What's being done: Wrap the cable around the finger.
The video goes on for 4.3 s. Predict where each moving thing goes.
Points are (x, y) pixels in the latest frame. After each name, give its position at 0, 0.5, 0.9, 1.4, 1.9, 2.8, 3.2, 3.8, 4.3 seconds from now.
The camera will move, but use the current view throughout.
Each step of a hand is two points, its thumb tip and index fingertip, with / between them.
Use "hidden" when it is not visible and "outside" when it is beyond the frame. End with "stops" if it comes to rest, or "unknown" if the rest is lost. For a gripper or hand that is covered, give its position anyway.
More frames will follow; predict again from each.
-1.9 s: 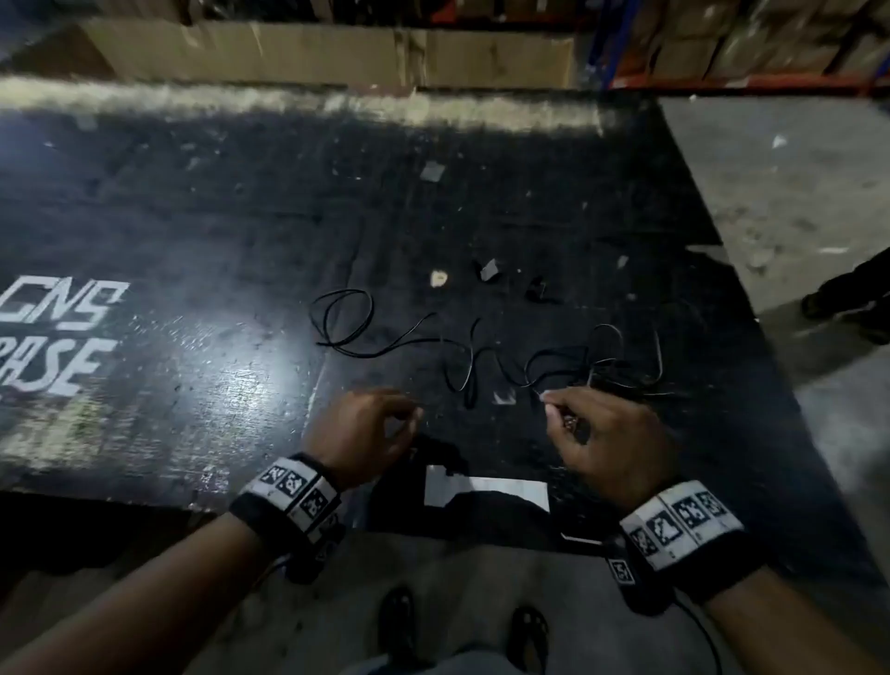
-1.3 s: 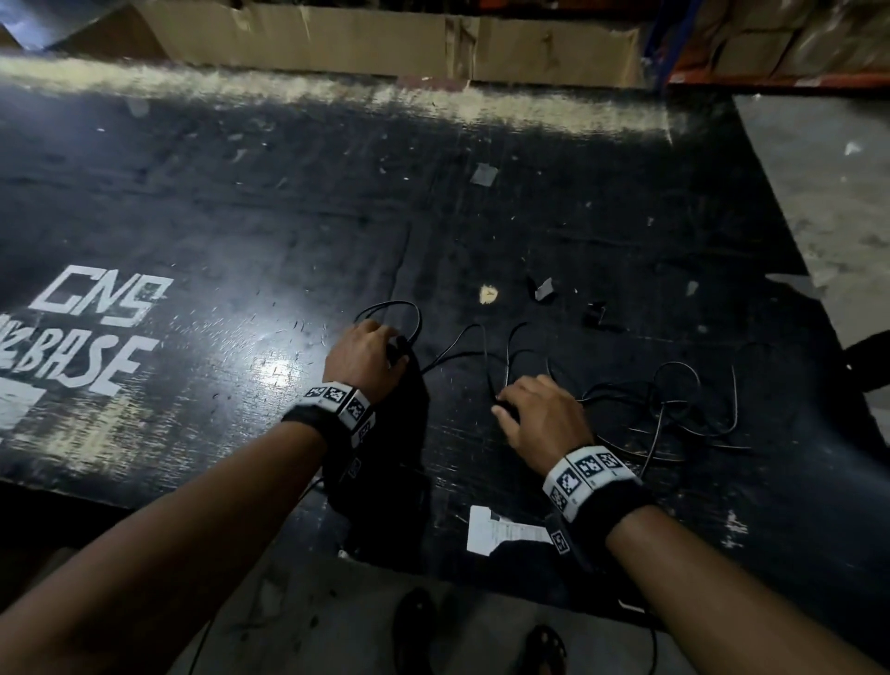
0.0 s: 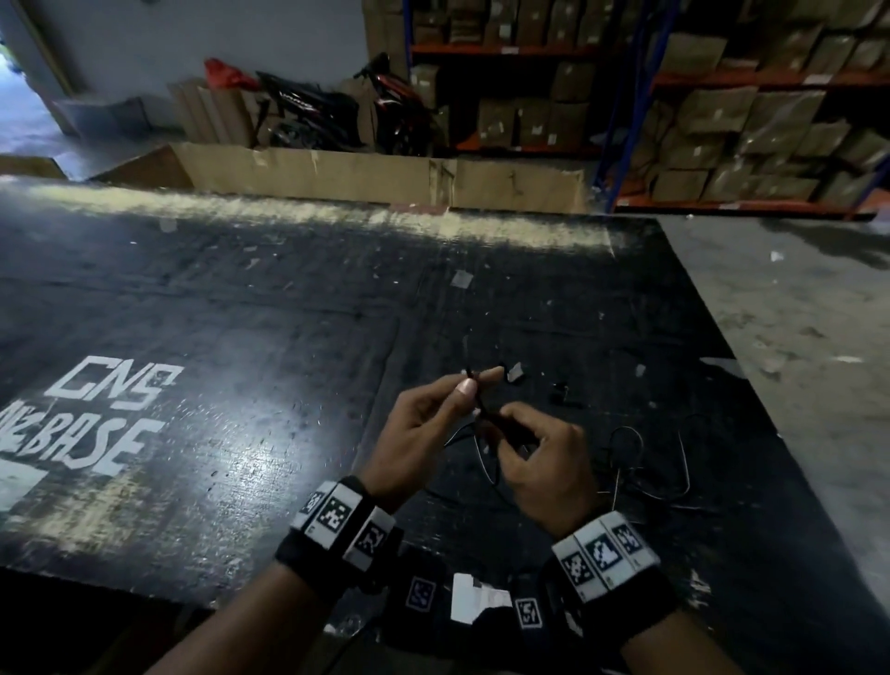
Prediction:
black cable: (485, 425) (479, 419) (476, 394) (481, 383) (484, 377) (461, 398) (449, 343) (450, 360) (464, 415)
left hand: (463, 386)/(489, 373) (442, 339)/(478, 336) (379, 273)/(419, 256) (353, 248)/(389, 227) (266, 199)/(280, 172) (459, 353)/(489, 349) (402, 260)/(435, 235) (420, 284)/(468, 262) (464, 376)/(492, 374)
right hand: (481, 426)/(481, 426) (482, 429)/(468, 455) (506, 423)/(483, 451) (522, 414)/(517, 445) (530, 409)/(519, 402) (505, 328)/(502, 322) (500, 407)/(481, 406) (519, 384)/(509, 389) (483, 347)/(489, 350)

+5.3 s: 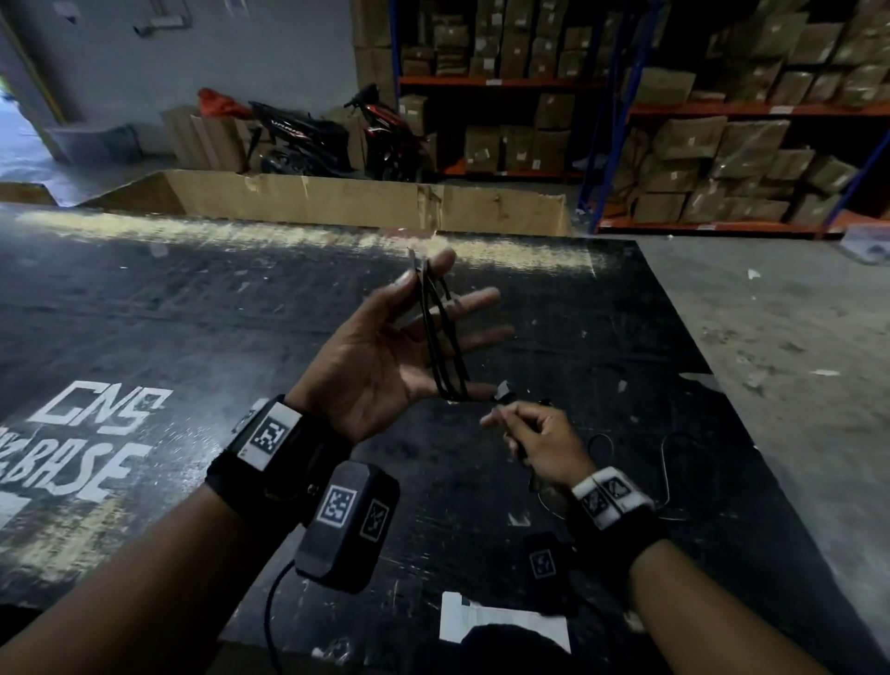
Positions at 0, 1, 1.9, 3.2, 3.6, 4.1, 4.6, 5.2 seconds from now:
black cable: (442, 341) (438, 417) (408, 327) (420, 398) (425, 347) (454, 433) (442, 442) (429, 339)
left hand: (416, 286)/(458, 262) (434, 382)/(461, 382) (372, 279)/(410, 258) (404, 360)/(437, 343) (394, 301)/(429, 276) (455, 401)/(500, 392) (441, 415)/(464, 417) (401, 299)/(431, 276)
right hand: (501, 407)/(486, 422) (484, 384)/(475, 393) (483, 474)/(463, 470) (497, 424)/(471, 444) (487, 457)/(457, 458) (481, 412)/(498, 427) (469, 376)/(479, 393) (469, 443)/(446, 454)

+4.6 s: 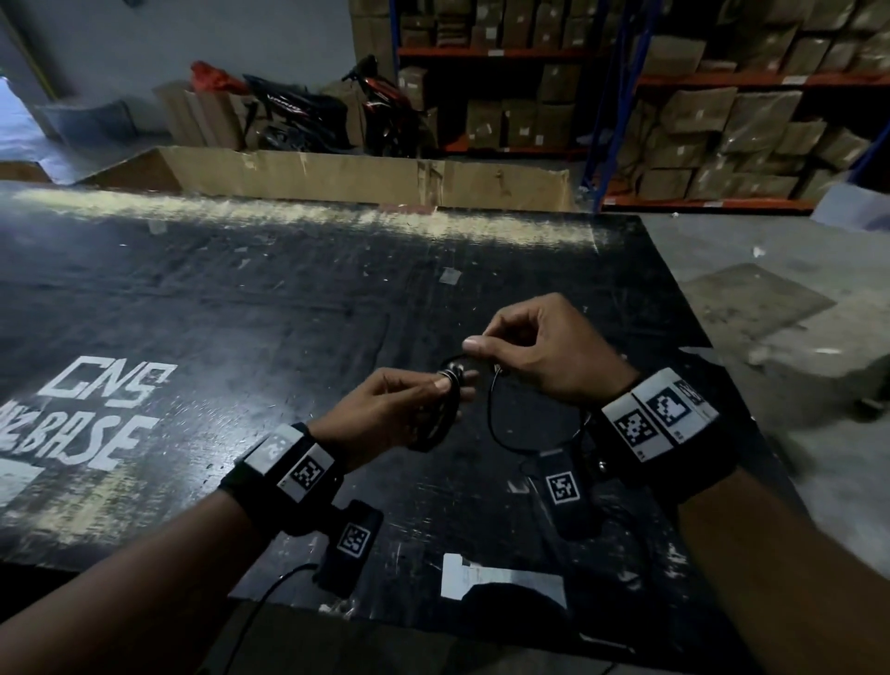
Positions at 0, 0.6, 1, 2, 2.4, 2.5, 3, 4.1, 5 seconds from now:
black cable: (442, 406) (430, 305) (443, 331) (456, 394) (437, 352) (429, 330) (435, 329) (434, 336) (468, 435)
left hand: (442, 381)/(464, 384) (401, 265)/(431, 242) (420, 286)/(467, 268) (467, 384)/(472, 414) (425, 321)/(452, 308) (410, 298)/(435, 278) (422, 286)/(467, 272) (410, 307)/(437, 286) (465, 413)/(491, 416)
right hand: (469, 340)/(479, 357) (469, 409)/(447, 419) (482, 387)/(493, 415) (482, 354)/(483, 359) (495, 372)/(481, 360) (494, 389)/(480, 378) (503, 407)/(501, 422) (488, 400)/(470, 382) (488, 362)/(513, 376)

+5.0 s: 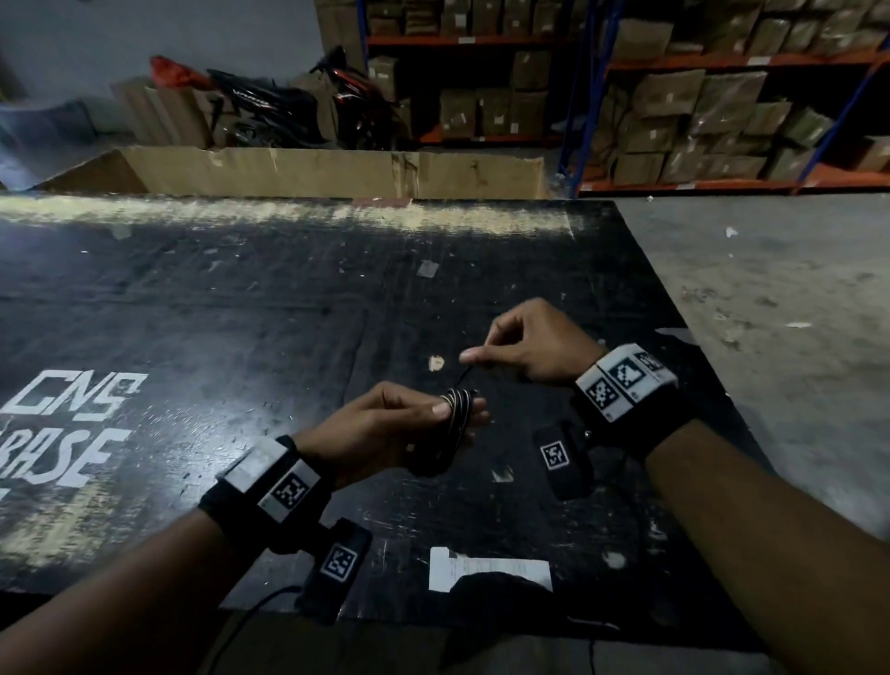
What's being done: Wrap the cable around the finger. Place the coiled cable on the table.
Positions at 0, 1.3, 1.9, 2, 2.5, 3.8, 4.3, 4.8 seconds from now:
black cable: (445, 429) (404, 339) (437, 416) (430, 399) (427, 355) (474, 389) (476, 453) (467, 416)
left hand: (440, 407)/(468, 408) (385, 294)/(433, 277) (427, 385)/(454, 382) (416, 368)/(444, 359) (405, 324)/(431, 306) (419, 379)/(454, 387) (486, 408)/(482, 452) (458, 382)/(454, 411)
right hand: (463, 355)/(487, 367) (495, 410)/(491, 418) (457, 363)/(452, 366) (457, 366)/(444, 358) (457, 378)/(460, 384) (505, 390)/(508, 382) (511, 435)/(513, 425) (535, 377)/(542, 373)

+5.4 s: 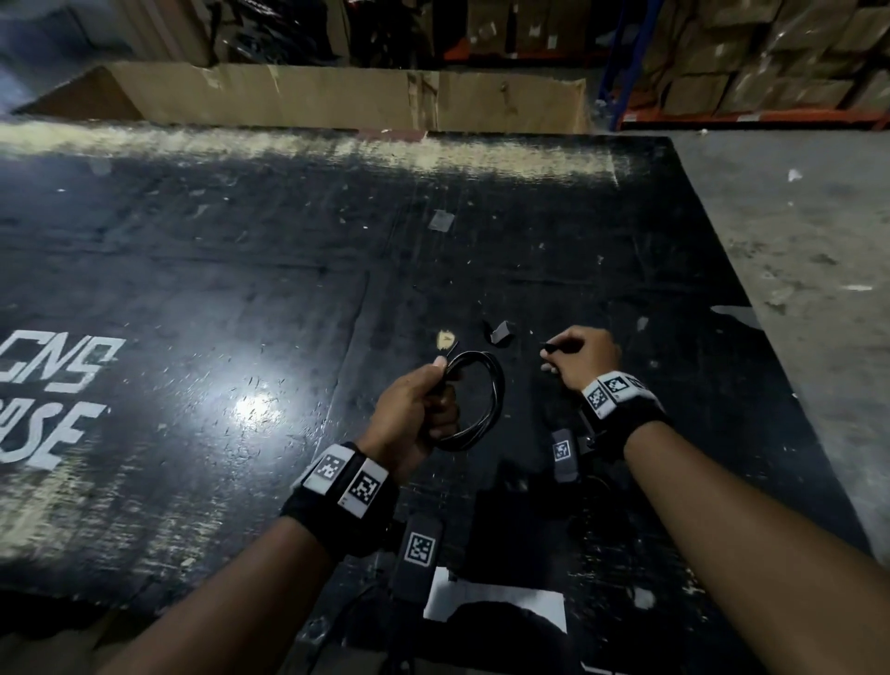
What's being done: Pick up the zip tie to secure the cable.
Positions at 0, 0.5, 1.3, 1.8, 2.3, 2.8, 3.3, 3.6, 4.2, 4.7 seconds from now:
black cable: (467, 399) (468, 404) (493, 429) (490, 441) (492, 467) (492, 464) (487, 440) (488, 386) (498, 368) (506, 441)
black cable tie strap: (553, 348) (518, 437) (490, 459) (503, 453) (499, 448) (510, 427) (494, 391) (440, 340) (432, 363) (457, 502)
left hand: (440, 362)/(456, 382) (430, 366)/(447, 363) (470, 393)/(486, 410) (467, 401)/(489, 412) (486, 414)/(485, 424) (505, 419)/(496, 426) (488, 385)/(486, 398) (451, 343)/(460, 359) (455, 358)/(458, 367) (512, 381)/(498, 412)
right hand: (546, 357)/(548, 355) (528, 423)/(529, 413) (519, 454)/(515, 441) (517, 430)/(519, 422) (509, 431)/(517, 419) (511, 413)/(528, 384) (515, 389)/(514, 367) (506, 403)/(505, 395) (534, 370)/(529, 374) (517, 416)/(511, 408)

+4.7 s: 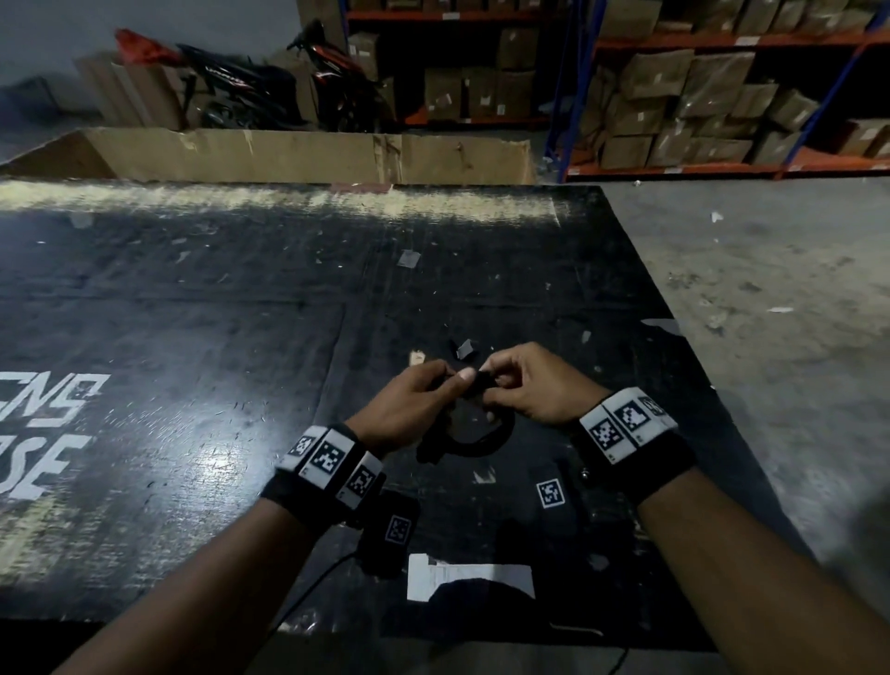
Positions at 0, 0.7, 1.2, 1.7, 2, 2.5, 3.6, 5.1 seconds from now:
black cable: (469, 420) (458, 419) (419, 402) (410, 389) (412, 383) (450, 367) (465, 389) (478, 401)
black cable tie strap: (428, 451) (453, 465) (415, 440) (407, 426) (412, 418) (452, 411) (439, 423) (454, 441)
black cable tie strap: (463, 349) (463, 349) (451, 338) (458, 341) (472, 329) (461, 355) (465, 355) (485, 355)
left hand: (470, 369)/(461, 398) (442, 378)/(453, 396) (395, 373)/(413, 376) (378, 361)/(399, 355) (380, 356)/(400, 347) (414, 339)/(432, 329) (434, 363)/(457, 357) (456, 377)/(467, 365)
right hand: (477, 399)/(471, 393) (475, 406)/(481, 398) (449, 342)/(460, 342) (464, 348)/(465, 345) (486, 341)/(479, 338) (468, 382)/(459, 373) (479, 355)/(481, 354) (487, 356)/(510, 334)

